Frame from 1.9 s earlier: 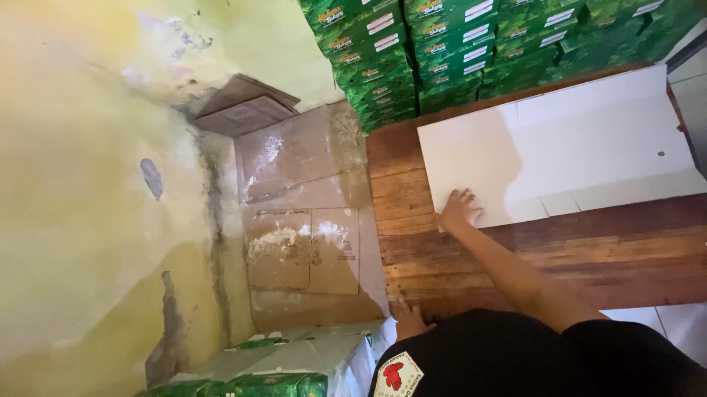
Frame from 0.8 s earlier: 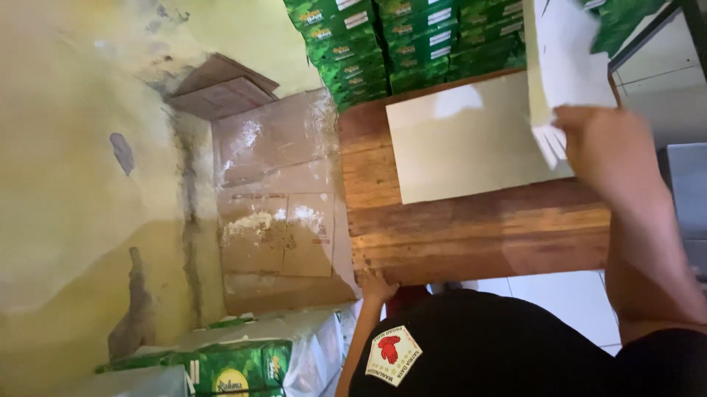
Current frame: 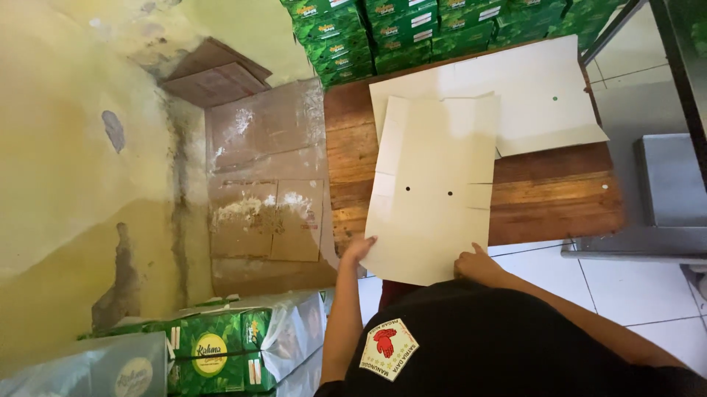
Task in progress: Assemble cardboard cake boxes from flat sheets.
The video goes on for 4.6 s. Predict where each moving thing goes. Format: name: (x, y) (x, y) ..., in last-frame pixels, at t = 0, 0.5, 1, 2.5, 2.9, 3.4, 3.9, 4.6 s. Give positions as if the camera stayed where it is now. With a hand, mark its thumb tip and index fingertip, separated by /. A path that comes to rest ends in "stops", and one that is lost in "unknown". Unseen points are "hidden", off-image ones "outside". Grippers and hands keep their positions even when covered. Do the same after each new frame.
green and white cardboard cake box: (431, 190) (385, 179) (383, 166) (383, 167) (387, 171) (403, 180) (388, 173) (374, 168)
left hand: (381, 237)/(372, 242) (357, 241)/(356, 244) (353, 228)/(357, 228) (367, 237)/(365, 238) (373, 245)/(372, 242) (365, 242)/(372, 243) (353, 242)/(350, 236) (404, 246)/(398, 245)
right hand: (459, 274)/(459, 269) (444, 246)/(439, 246) (378, 238)/(382, 236) (370, 236)/(372, 236) (373, 242)/(373, 239) (372, 249)/(373, 243) (444, 233)/(462, 214) (418, 240)/(420, 239)

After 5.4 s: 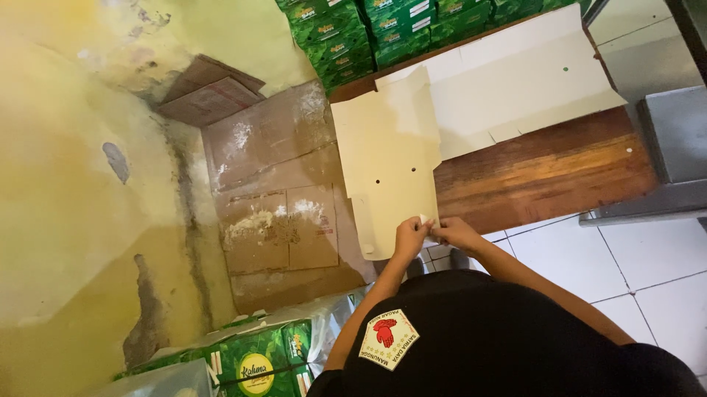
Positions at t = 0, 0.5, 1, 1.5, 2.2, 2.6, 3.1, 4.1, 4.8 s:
green and white cardboard cake box: (392, 171) (391, 168) (396, 168) (402, 180) (388, 186) (393, 192) (397, 231) (395, 219) (396, 223)
left hand: (431, 224)/(419, 236) (433, 221)/(432, 225) (427, 222)/(431, 218) (432, 234)/(436, 228) (413, 156)/(399, 156) (414, 186)/(408, 175) (434, 226)/(437, 225) (432, 218)/(435, 211) (433, 221)/(432, 217)
right hand: (432, 233)/(434, 236) (433, 223)/(439, 226) (433, 220)/(437, 219) (423, 203)/(441, 190) (417, 233)/(429, 205) (443, 226)/(444, 218) (454, 208)/(453, 214) (438, 214)/(442, 215) (443, 213)/(447, 218)

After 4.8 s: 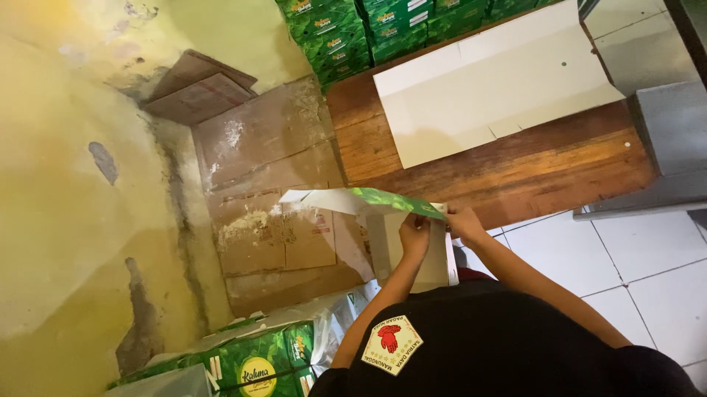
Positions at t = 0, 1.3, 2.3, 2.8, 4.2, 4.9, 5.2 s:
green and white cardboard cake box: (389, 224) (382, 222) (381, 225) (383, 226) (403, 219) (392, 206) (383, 201)
left hand: (426, 221)/(425, 216) (429, 220)/(429, 212) (425, 215)/(429, 215) (442, 212)/(445, 215) (376, 187)/(350, 170) (404, 191)/(400, 192) (410, 188)/(404, 187)
right hand: (435, 212)/(440, 217) (437, 211)/(439, 214) (445, 223)/(436, 192) (433, 205)/(426, 197) (432, 185)/(426, 181) (413, 182)/(424, 189) (411, 183)/(428, 188)

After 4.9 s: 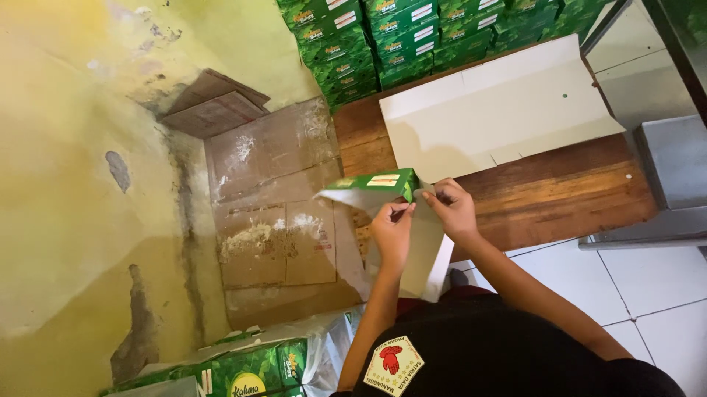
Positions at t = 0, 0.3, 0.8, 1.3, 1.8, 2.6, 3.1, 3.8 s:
green and white cardboard cake box: (400, 221) (391, 215) (390, 220) (386, 223) (397, 230) (397, 244) (401, 234) (410, 226)
left hand: (413, 206)/(408, 207) (419, 204)/(413, 203) (421, 207)/(415, 208) (421, 206)/(416, 205) (423, 211)/(421, 212) (424, 220)/(420, 201) (390, 202)/(379, 196) (352, 193)/(332, 184)
right hand: (422, 198)/(433, 206) (420, 199)/(437, 206) (422, 202)/(438, 207) (421, 198)/(433, 208) (426, 206)/(430, 206) (430, 242)/(442, 230) (445, 221)/(458, 215) (467, 194)/(480, 193)

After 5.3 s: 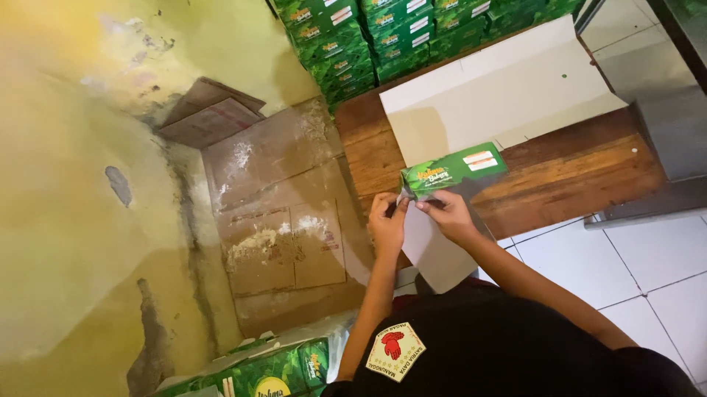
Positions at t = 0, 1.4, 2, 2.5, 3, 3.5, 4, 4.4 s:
green and white cardboard cake box: (447, 210) (474, 214) (473, 213) (483, 206) (474, 214) (471, 222) (468, 219) (467, 215)
left hand: (407, 201)/(403, 199) (421, 209)/(409, 181) (409, 231)/(408, 214) (422, 242)/(418, 221) (412, 230)/(411, 233) (418, 230)/(418, 233) (415, 228)/(414, 227) (413, 222)/(414, 224)
right hand: (418, 205)/(420, 199) (418, 217)/(427, 214) (427, 203)/(435, 207) (434, 212)/(437, 205) (441, 218)/(450, 209) (430, 235)/(430, 234) (424, 229)/(437, 237) (415, 224)/(428, 231)

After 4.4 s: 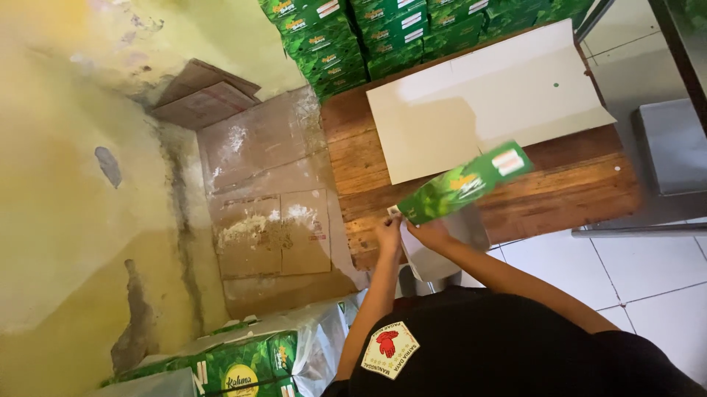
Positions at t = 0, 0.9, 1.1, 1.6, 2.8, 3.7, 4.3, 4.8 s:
green and white cardboard cake box: (453, 210) (450, 204) (448, 204) (443, 208) (441, 220) (416, 234) (420, 237) (420, 231)
left hand: (400, 214)/(400, 216) (396, 219)/(395, 222) (394, 219)/(393, 224) (389, 222)/(386, 222) (408, 228)/(392, 211) (369, 232)/(370, 220) (367, 249)/(366, 244) (370, 195)/(364, 207)
right hand: (400, 216)/(413, 223) (407, 224)/(414, 223) (405, 225)/(411, 224) (430, 216)/(421, 215) (446, 229)/(443, 229) (467, 222)/(459, 210) (474, 232)/(481, 208) (468, 186)/(467, 201)

